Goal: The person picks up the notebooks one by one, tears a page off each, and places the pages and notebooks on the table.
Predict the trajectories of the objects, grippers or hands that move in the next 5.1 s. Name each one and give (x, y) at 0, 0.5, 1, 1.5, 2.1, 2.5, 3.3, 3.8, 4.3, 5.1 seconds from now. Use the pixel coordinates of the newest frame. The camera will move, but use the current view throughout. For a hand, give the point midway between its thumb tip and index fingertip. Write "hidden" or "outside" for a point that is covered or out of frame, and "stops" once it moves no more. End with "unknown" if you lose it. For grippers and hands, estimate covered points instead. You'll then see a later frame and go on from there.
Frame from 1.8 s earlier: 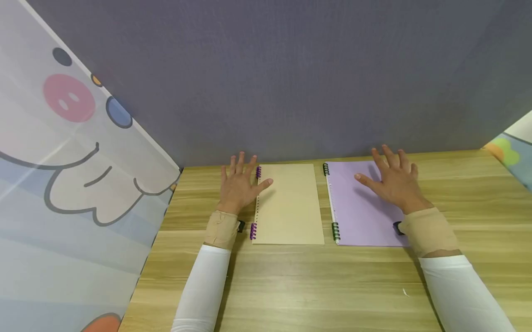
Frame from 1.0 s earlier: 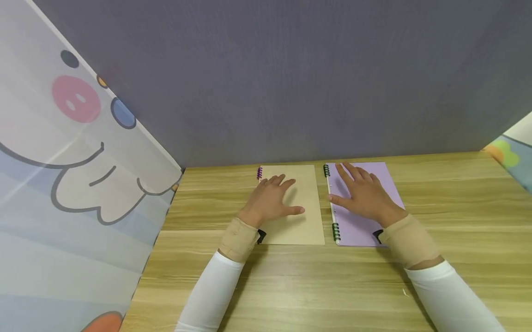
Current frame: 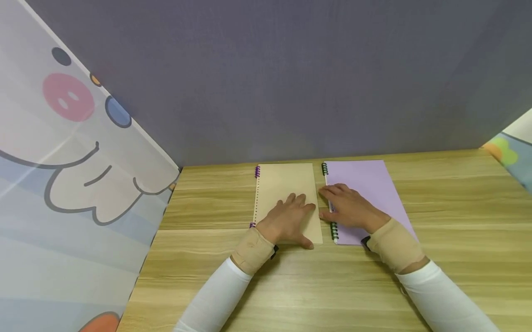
left hand: (315, 231) (314, 235) (315, 235) (315, 234) (316, 232) (320, 221) (319, 204) (311, 200) (296, 188) (249, 171)
right hand: (322, 204) (322, 205) (322, 205) (323, 207) (323, 210) (322, 210) (316, 203) (311, 205) (310, 220) (310, 219)

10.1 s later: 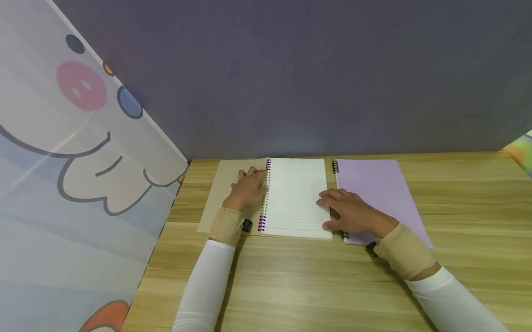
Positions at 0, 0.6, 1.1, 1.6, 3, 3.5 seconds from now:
right hand: (323, 217) (334, 168) (322, 160) (319, 165) stops

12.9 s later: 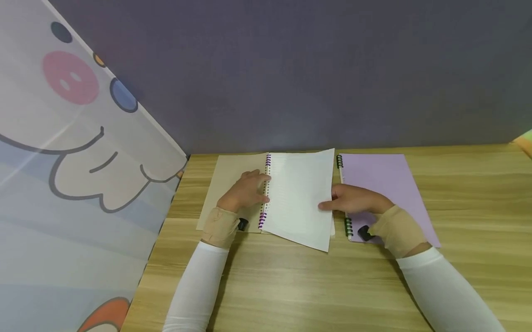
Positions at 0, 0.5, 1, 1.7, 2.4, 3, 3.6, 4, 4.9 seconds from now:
white lined page: (300, 197) (302, 200) (302, 202) (307, 202) (310, 202) (312, 201) (314, 199) (308, 198) (304, 199)
right hand: (332, 211) (338, 223) (338, 224) (332, 223) (332, 218) (331, 215) (332, 208) (340, 213) (337, 213)

